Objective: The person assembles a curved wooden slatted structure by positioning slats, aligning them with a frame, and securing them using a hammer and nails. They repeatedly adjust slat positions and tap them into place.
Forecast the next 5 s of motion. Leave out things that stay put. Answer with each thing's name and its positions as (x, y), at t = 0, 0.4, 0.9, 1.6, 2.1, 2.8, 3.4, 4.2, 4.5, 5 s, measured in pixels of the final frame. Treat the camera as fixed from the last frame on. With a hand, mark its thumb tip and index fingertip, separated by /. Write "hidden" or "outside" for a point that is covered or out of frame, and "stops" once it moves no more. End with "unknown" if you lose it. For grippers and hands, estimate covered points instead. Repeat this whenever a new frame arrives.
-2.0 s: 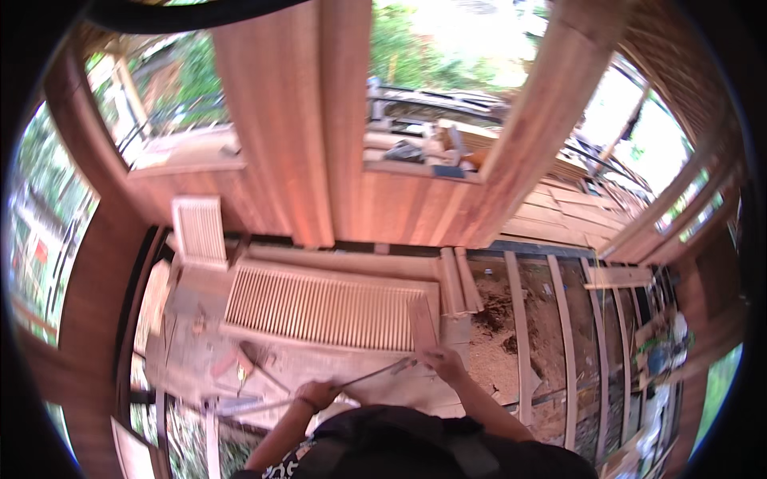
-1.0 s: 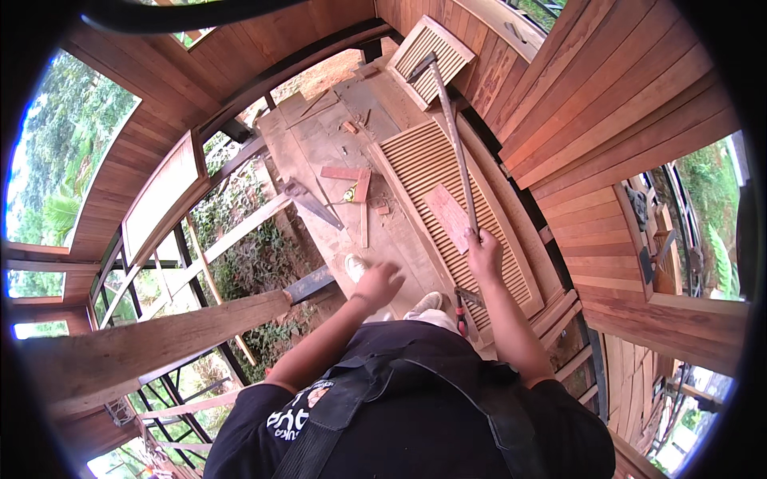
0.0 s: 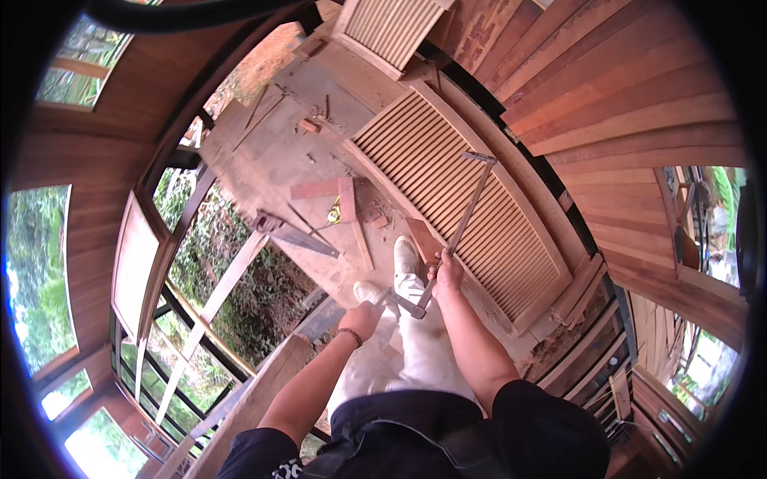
long metal bar clamp with red handle: (460, 230) (461, 184) (444, 178) (434, 181) (436, 177) (443, 183) stops
flat reddish wood block: (423, 239) (435, 184) (426, 177) (431, 219) (439, 237) stops
left hand: (383, 306)/(372, 311) (396, 230)/(388, 231) (386, 211)/(380, 209) (383, 214)/(383, 216) (370, 202)/(368, 197) (379, 218)/(374, 212) (377, 221)/(375, 214) (377, 226)/(372, 220) (377, 223)/(374, 215) (404, 218)/(406, 220)
right hand: (446, 246)/(440, 252) (452, 193)/(445, 195) (436, 182)/(432, 186) (437, 240)/(435, 237) (439, 260)/(441, 259) (441, 244)/(448, 244) (437, 186)/(446, 182) (437, 185)/(438, 183) stops

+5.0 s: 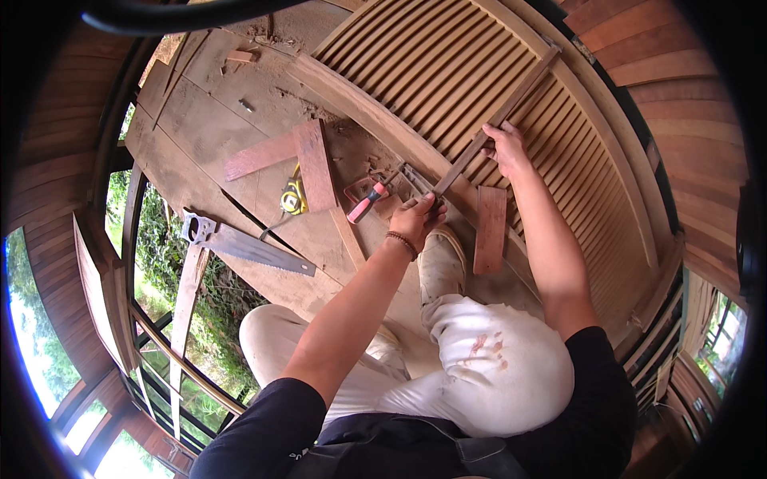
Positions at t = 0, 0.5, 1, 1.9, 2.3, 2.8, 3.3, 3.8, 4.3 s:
left hand: (430, 195)/(433, 198) (439, 195)/(441, 198) (433, 199)/(432, 208) (382, 223)/(369, 219) (383, 219)/(368, 213) (381, 219)/(372, 218) (381, 218)/(372, 221) (382, 227)/(372, 222) (376, 213)/(376, 218)

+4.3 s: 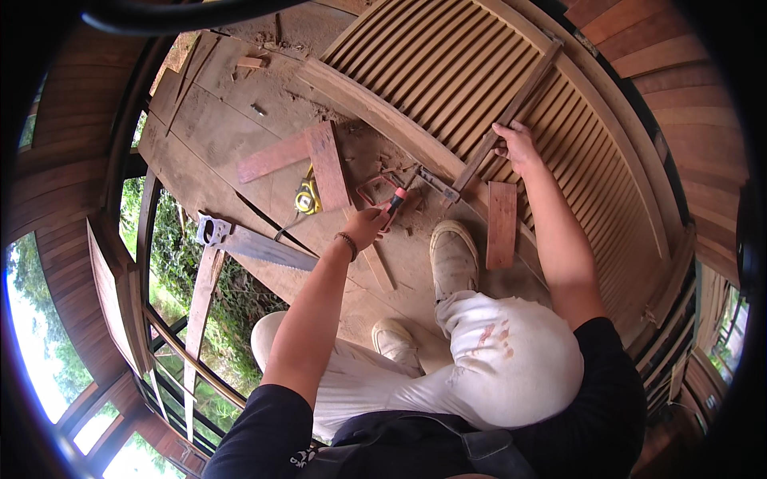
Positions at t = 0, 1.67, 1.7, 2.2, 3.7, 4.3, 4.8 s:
long metal bar clamp with red handle: (505, 120) (502, 119) (506, 118) (508, 111) (602, 208) (530, 339) (599, 346)
long louvered wooden panel: (520, 134) (520, 134) (520, 134) (520, 134) (494, 190) (502, 352) (571, 294)
left hand: (388, 211)/(388, 216) (458, 216)/(450, 212) (465, 219)/(456, 216) (475, 207)/(471, 209) (184, 397)/(195, 400) unknown
right hand: (493, 123)/(493, 124) (511, 262)/(519, 251) (516, 276)/(524, 266) (525, 263)/(537, 243) unknown

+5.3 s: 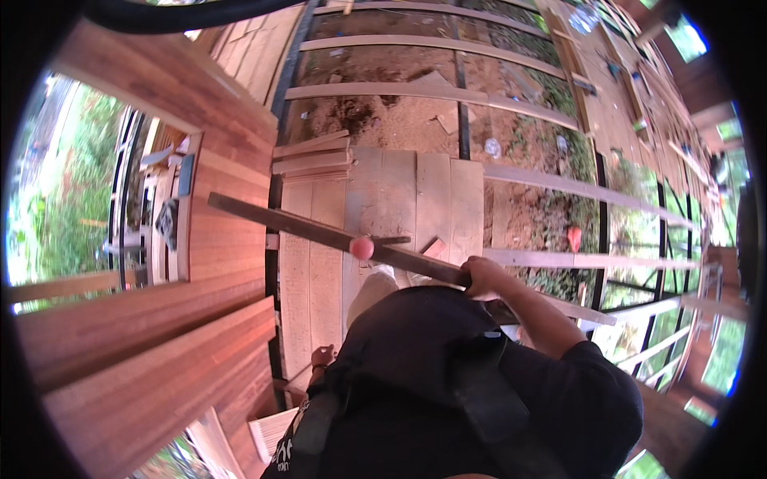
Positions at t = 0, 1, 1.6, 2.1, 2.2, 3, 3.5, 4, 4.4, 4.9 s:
long metal bar clamp with red handle: (378, 243) (508, 159) (554, 185) (581, 172) (582, 163) (589, 117) (611, 109) (617, 106) (623, 98) (638, 105)
long louvered wooden panel: (401, 257) (489, 138) (559, 127) (585, 109) (585, 99) (595, 64) (608, 60) (618, 59) (633, 60) (646, 69)
left hand: (336, 343)/(333, 350) (331, 113)/(331, 118) unknown
right hand: (465, 294)/(463, 275) (496, 226)/(505, 229) (522, 180)/(525, 194) (547, 123)/(550, 136) (550, 107)/(553, 120) (566, 58)/(569, 71) (584, 46)/(587, 58) (595, 42)/(596, 51) (611, 41)/(610, 48) (628, 48)/(628, 56)

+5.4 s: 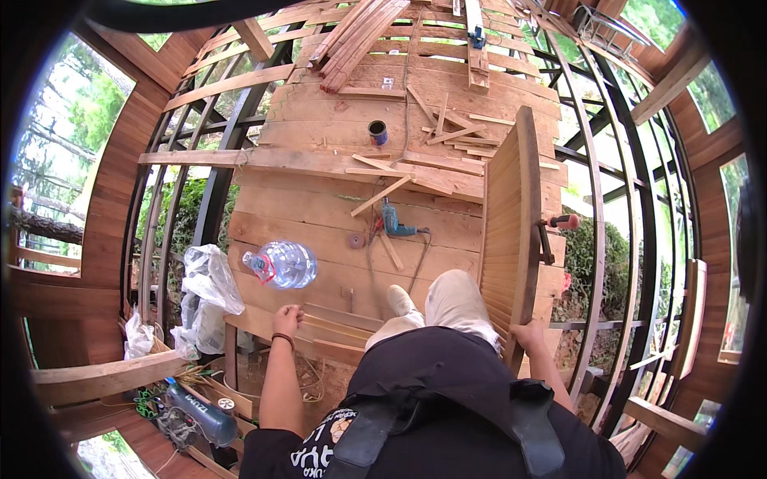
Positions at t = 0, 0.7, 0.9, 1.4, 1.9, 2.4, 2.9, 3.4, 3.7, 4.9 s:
long metal bar clamp with red handle: (545, 239) (539, 190) (532, 184) (501, 168) (471, 186) (468, 193) (452, 191) (443, 195) (442, 201) (445, 205)
long louvered wooden panel: (509, 234) (516, 206) (511, 203) (492, 209) (462, 231) (453, 236) (442, 217) (445, 221) (441, 226) (447, 231)
left hand: (297, 305)/(300, 308) (317, 274)/(318, 279) (310, 275)/(311, 281) (266, 270)/(268, 274) (396, 217)/(395, 224) (412, 216)/(402, 228) (410, 233)/(399, 238) (408, 237)/(403, 240) (401, 242)/(398, 242) (269, 239)/(268, 244)
right hand: (512, 330)/(517, 329) (515, 261)/(522, 263) (509, 253)/(518, 254) (483, 240)/(492, 245) (421, 231)/(439, 232) (400, 271)/(420, 272) (396, 275)/(414, 277) (396, 275)/(414, 275) (389, 275)/(406, 276) (404, 293)/(409, 298)

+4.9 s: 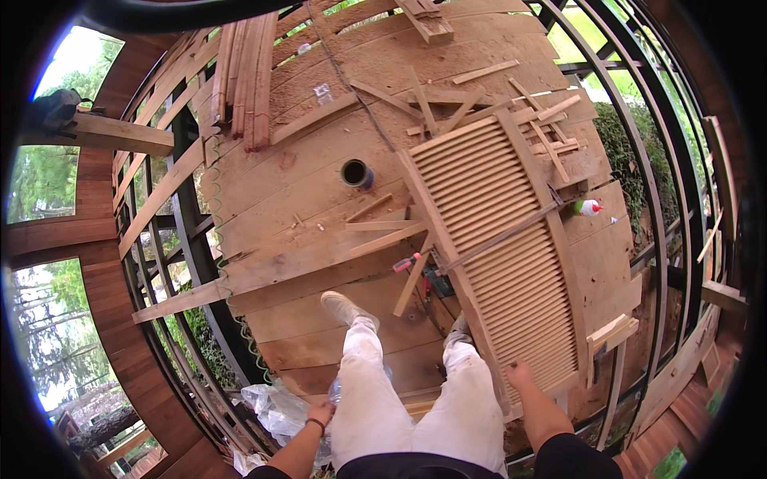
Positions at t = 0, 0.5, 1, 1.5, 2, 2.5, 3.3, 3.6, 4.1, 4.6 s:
thin wooden slat: (412, 278) (412, 278) (412, 278) (412, 278) (412, 278) (407, 231) (407, 238) (372, 251) (451, 114) (476, 114)
thin wooden slat: (386, 99) (386, 99) (386, 99) (386, 99) (386, 99) (386, 99) (386, 99) (386, 99) (381, 110) (373, 83)
thin wooden slat: (461, 111) (461, 111) (461, 111) (461, 111) (461, 111) (461, 111) (461, 111) (461, 111) (461, 111) (449, 96)
left hand: (332, 402)/(333, 403) (242, 347)/(246, 346) (210, 260)/(214, 260) (229, 149)/(233, 148) (322, 149)/(332, 149) (329, 144)/(343, 145) (347, 131)/(359, 128) (361, 77)/(368, 76) (372, 106)/(376, 101) (359, 100)/(358, 100)
right hand: (504, 368)/(509, 366) (440, 392)/(445, 390) (336, 354)/(342, 357) (309, 297)/(319, 304) (401, 237)/(418, 255) (405, 227)/(413, 245) (389, 242)/(392, 251) (345, 259)/(360, 265) (430, 131)/(451, 131) (426, 119)/(458, 115)

